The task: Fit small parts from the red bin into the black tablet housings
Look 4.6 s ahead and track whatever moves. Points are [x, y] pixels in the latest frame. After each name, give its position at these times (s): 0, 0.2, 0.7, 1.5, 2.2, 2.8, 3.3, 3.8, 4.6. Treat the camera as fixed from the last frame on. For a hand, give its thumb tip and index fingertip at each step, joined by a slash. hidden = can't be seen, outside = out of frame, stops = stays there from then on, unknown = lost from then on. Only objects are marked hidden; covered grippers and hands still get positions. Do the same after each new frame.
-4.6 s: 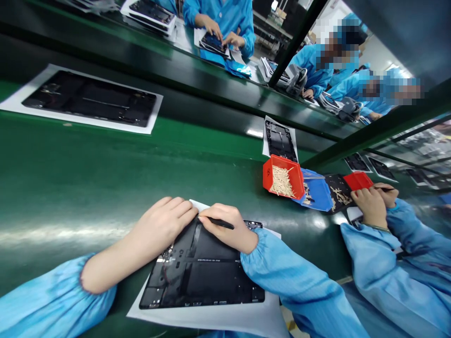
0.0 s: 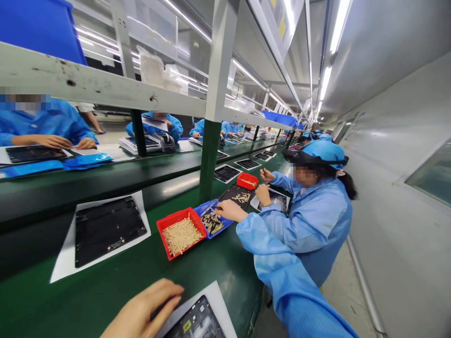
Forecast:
black tweezers: hidden [219, 205] [204, 223] [205, 228] [206, 229] [206, 229] [200, 238] [210, 222] [172, 298]
small thin adhesive strip: hidden hidden [190, 228] [190, 231] [191, 232] [191, 236] [187, 238] [175, 264] outside
left hand: [180, 290]/[186, 288] [190, 256]/[192, 256] [189, 232]/[190, 228] [188, 231]/[190, 228] [184, 230]/[185, 231] [195, 236]/[189, 248] [191, 235]/[184, 248] [135, 321]/[151, 303] outside
right hand: [215, 212]/[217, 214] [215, 210]/[216, 214] [191, 229]/[193, 234] [191, 234]/[190, 235] [193, 230]/[190, 232] [193, 230]/[191, 228] [191, 237]/[187, 238] [200, 220]/[201, 227] [139, 319]/[146, 318]

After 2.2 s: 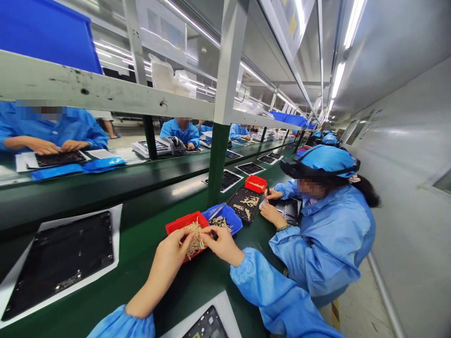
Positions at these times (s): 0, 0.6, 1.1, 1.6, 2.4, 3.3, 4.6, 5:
black tweezers: [214, 235] [214, 234] [209, 243] [219, 228] [181, 309] outside outside outside
black tablet housing with white sheet: [207, 325] [207, 325] [207, 325] [207, 325] [207, 325] [207, 325] outside outside
small thin adhesive strip: [199, 238] [199, 241] [196, 243] [183, 271] outside outside outside outside
left hand: [193, 235]/[194, 236] [203, 242]/[198, 254] [200, 241]/[193, 254] [144, 333]/[159, 314] outside outside outside outside
right hand: [201, 235]/[199, 237] [201, 235]/[199, 233] [200, 242]/[196, 243] [209, 225]/[210, 232] [147, 331]/[155, 330] outside outside outside

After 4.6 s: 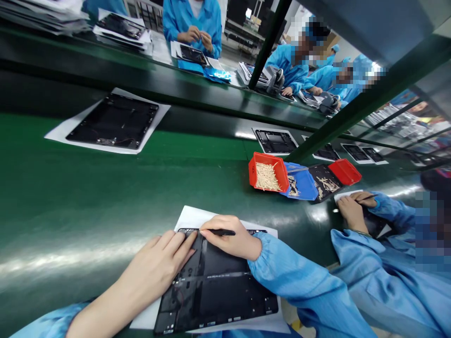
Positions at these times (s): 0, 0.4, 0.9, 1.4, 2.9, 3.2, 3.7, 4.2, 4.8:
black tweezers: [221, 232] [220, 237] [232, 227] [230, 228] [227, 241] [229, 234] [231, 231] [233, 227] [236, 221]
small thin adhesive strip: [198, 231] [198, 232] [205, 229] [205, 231] [207, 229] [209, 228] [209, 228] [212, 228] hidden
left hand: [189, 249]/[195, 232] [186, 248]/[195, 233] [187, 248]/[195, 232] [181, 255]/[199, 241] [188, 249]/[204, 232] [190, 248]/[205, 230] [193, 249]/[207, 230] stops
right hand: [202, 233]/[197, 236] [202, 236]/[197, 237] [214, 224]/[213, 232] [214, 227]/[211, 231] [211, 234]/[206, 236] [213, 231]/[209, 234] [215, 227]/[211, 231] [217, 226]/[216, 232] [220, 222]/[216, 225]

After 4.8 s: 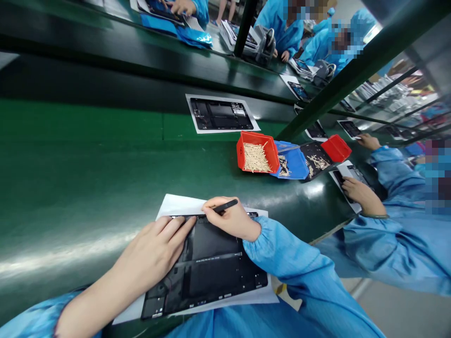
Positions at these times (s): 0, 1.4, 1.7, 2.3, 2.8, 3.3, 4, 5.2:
black tweezers: [223, 207] [223, 211] [226, 210] [226, 220] [224, 226] [221, 226] [220, 232] [216, 222]
left hand: [182, 237]/[194, 217] [183, 236]/[198, 217] [184, 237]/[197, 217] [182, 237]/[195, 217] [182, 237]/[191, 223] [183, 233]/[186, 213] [183, 233]/[186, 215] [182, 218]/[186, 215]
right hand: [206, 209]/[201, 213] [208, 211]/[204, 217] [210, 210]/[205, 213] [209, 216]/[205, 220] [204, 224]/[198, 223] [201, 225]/[195, 224] [200, 231]/[193, 230] [194, 224]/[191, 224]

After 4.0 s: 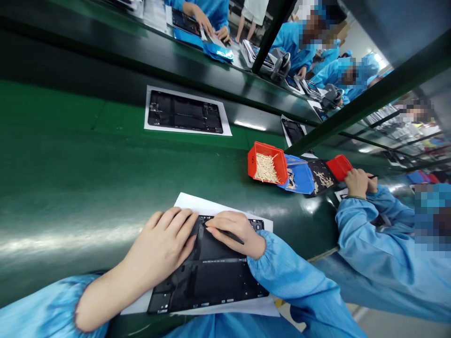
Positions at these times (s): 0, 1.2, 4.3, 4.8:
black tweezers: [230, 235] [226, 225] hidden hidden
left hand: [193, 232]/[197, 214] [193, 217]/[196, 215] unknown
right hand: [211, 232]/[204, 230] [206, 224]/[202, 224] [292, 171]/[289, 173] [282, 172]/[285, 170]

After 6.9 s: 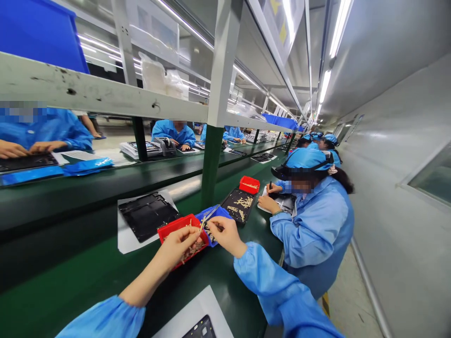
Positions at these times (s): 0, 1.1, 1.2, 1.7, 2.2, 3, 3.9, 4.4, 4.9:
black tweezers: hidden [207, 244] [207, 244] [209, 243] [209, 240] [210, 235] [168, 329] outside outside
black tablet housing with white sheet: [201, 330] [201, 330] [201, 330] [201, 330] [201, 330] [201, 330] outside outside outside
small thin adhesive strip: [203, 223] [194, 245] [194, 245] [196, 247] [194, 247] hidden outside outside outside
left hand: [205, 232]/[200, 239] [187, 244]/[190, 241] [188, 246]/[192, 242] [191, 244]/[192, 248] [196, 252]/[191, 266] outside outside outside outside
right hand: [209, 224]/[205, 226] [196, 244]/[198, 250] [196, 245]/[197, 251] [197, 245]/[199, 252] [196, 244]/[196, 248] [198, 233]/[198, 240] outside outside outside

